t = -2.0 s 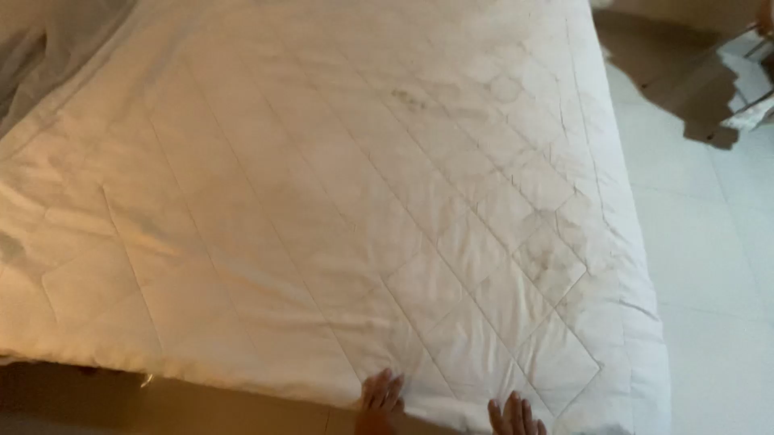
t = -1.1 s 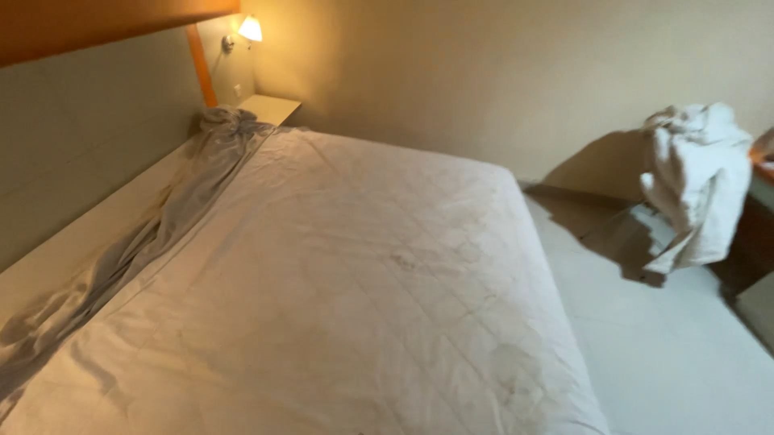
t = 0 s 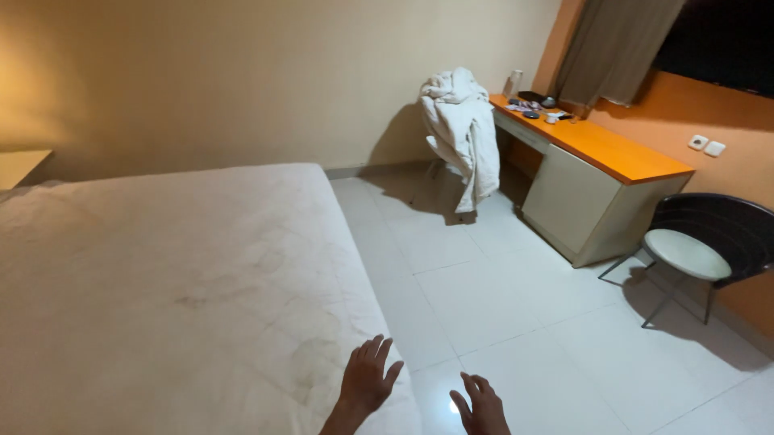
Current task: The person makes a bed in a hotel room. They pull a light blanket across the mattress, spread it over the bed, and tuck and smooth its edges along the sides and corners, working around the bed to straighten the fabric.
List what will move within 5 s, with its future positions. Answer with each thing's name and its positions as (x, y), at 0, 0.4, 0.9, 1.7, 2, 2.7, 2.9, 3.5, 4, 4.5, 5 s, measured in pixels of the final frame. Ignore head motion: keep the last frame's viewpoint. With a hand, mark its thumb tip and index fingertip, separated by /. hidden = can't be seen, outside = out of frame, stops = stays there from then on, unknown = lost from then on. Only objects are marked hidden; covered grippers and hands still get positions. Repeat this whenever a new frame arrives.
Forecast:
left hand: (399, 365)/(386, 343) (416, 349)/(403, 328) (479, 290)/(463, 274) (471, 198)/(451, 191) (448, 178)/(430, 175) (393, 150)/(378, 149) (381, 147)/(367, 148) (326, 121)/(312, 117) (300, 74)/(281, 70) (263, 45)/(245, 43) (201, 23)/(182, 22)
right hand: (452, 393)/(461, 373) (466, 383)/(475, 365) (515, 323)/(521, 313) (494, 215)/(494, 208) (455, 208)/(452, 203) (402, 170)/(398, 173) (390, 159)/(385, 162) (337, 116)/(332, 115) (298, 80)/(290, 77) (262, 48)/(252, 44) (204, 28)/(192, 25)

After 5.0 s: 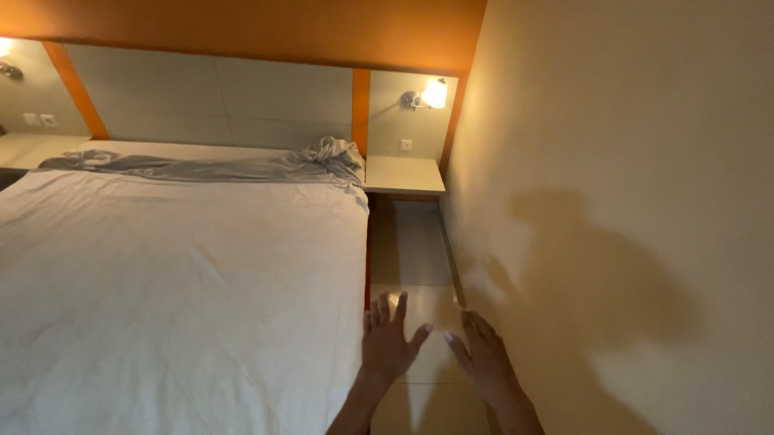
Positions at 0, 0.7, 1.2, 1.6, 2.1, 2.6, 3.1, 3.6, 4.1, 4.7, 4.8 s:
white quilted mattress pad: (175, 284) (175, 284) (175, 284) (175, 284) (175, 284) (175, 284) (175, 284) (175, 284) (236, 280) (249, 259) (253, 254)
left hand: (431, 327)/(401, 293) (372, 231)/(346, 218) (338, 205)/(315, 199) (311, 197)/(289, 194) (292, 192)/(272, 190) (285, 185)/(267, 184) (288, 212)/(272, 215) (299, 238)/(285, 241) (296, 248)/(287, 249) (306, 238)/(296, 240) (311, 233)/(301, 234)
right hand: (451, 337)/(465, 313) (415, 226)/(416, 212) (372, 190)/(369, 180) (341, 183)/(337, 173) (320, 172)/(315, 164) (305, 164)/(299, 158) (307, 186)/(301, 183) (308, 220)/(300, 217) (302, 231)/(300, 231) (312, 222)/(308, 222) (319, 218)/(313, 217)

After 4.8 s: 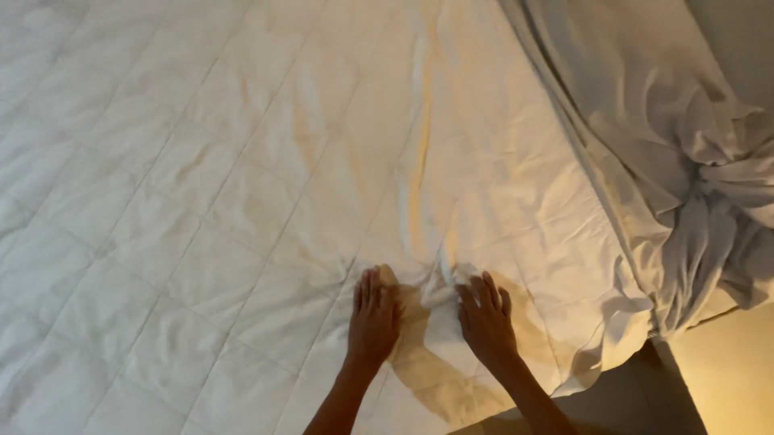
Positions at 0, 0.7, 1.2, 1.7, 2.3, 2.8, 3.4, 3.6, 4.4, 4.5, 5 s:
light grey sheet: (665, 133) (665, 133) (665, 133) (665, 133) (692, 266) (709, 280) (713, 282) (709, 280) (712, 254) (707, 249) (706, 227)
white quilted mattress pad: (278, 181) (367, 221) (435, 248) (511, 270) (590, 306) stops
left hand: (400, 301)/(387, 274) (455, 320)/(448, 301) (513, 370)/(512, 340) (561, 388)/(569, 360) (584, 397)/(592, 368) (604, 405)/(629, 385) (625, 403)/(653, 397) (627, 404)/(636, 395) (594, 406)/(593, 391) (597, 407)/(596, 390) (641, 367)/(651, 349)
right hand: (460, 306)/(462, 287) (529, 345)/(530, 336) (593, 390)/(605, 374) (630, 404)/(639, 395) (650, 394)/(655, 388) (620, 425)/(635, 422) outside/(642, 434) outside/(655, 426) outside/(633, 426) (614, 431)/(634, 420) (693, 387)/(740, 386)

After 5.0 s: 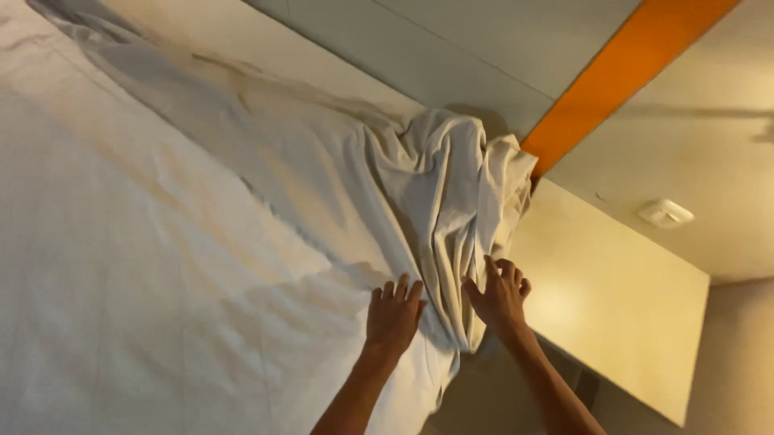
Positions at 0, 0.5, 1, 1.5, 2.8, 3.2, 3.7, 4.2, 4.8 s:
light grey sheet: (369, 175) (389, 194) (381, 205) (347, 188) (305, 213) (309, 233) (302, 251) (304, 263) (311, 269)
left hand: (423, 303)/(419, 284) (444, 277)/(441, 246) (442, 279)/(438, 252) (399, 306)/(398, 263) (404, 311)/(397, 276) (400, 313)/(387, 299) (369, 335)/(356, 345) (362, 337)/(363, 320) (369, 363)/(367, 362)
right hand: (466, 284)/(487, 256) (479, 230)/(498, 185) (479, 235)/(479, 220) (430, 309)/(432, 287) (422, 324)/(419, 301) (436, 327)/(433, 310) (408, 337)/(410, 318) (401, 344)/(404, 324) (422, 356)/(415, 345)

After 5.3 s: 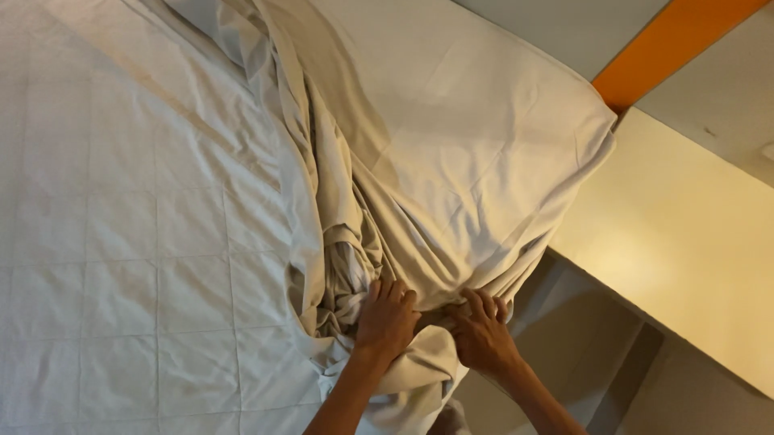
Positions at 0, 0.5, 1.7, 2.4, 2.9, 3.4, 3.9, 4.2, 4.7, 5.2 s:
light grey sheet: (357, 211) (353, 225) (304, 232) (300, 258) (252, 252) outside stops
left hand: (419, 318)/(410, 293) (380, 319)/(360, 283) (242, 413)/(227, 382) (273, 401)/(275, 386) outside outside outside unknown
right hand: (455, 330)/(450, 306) (481, 340)/(474, 324) (363, 372)/(366, 348) (353, 367)/(358, 360) (325, 406)/(339, 402) outside/(343, 398) outside outside unknown

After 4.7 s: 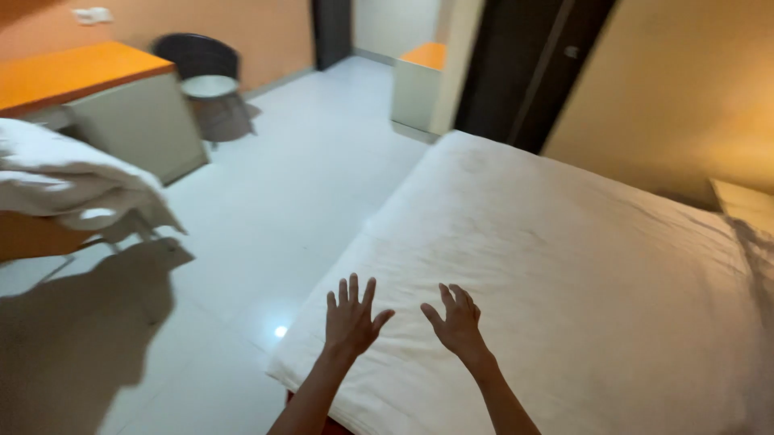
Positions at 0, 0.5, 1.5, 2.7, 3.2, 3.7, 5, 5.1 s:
left hand: (391, 312)/(370, 278) (305, 237)/(292, 214) (285, 152)/(282, 138) (371, 96)/(375, 90) (412, 82)/(418, 78) (440, 74)/(447, 72) (525, 85)/(536, 84) (531, 85)/(542, 85)
right hand: (424, 309)/(442, 286) (332, 241)/(348, 228) (322, 170)/(342, 166) (389, 104)/(405, 107) (423, 89)/(437, 95) (447, 83)/(460, 88) (529, 92)/(539, 98) (532, 94)/(542, 100)

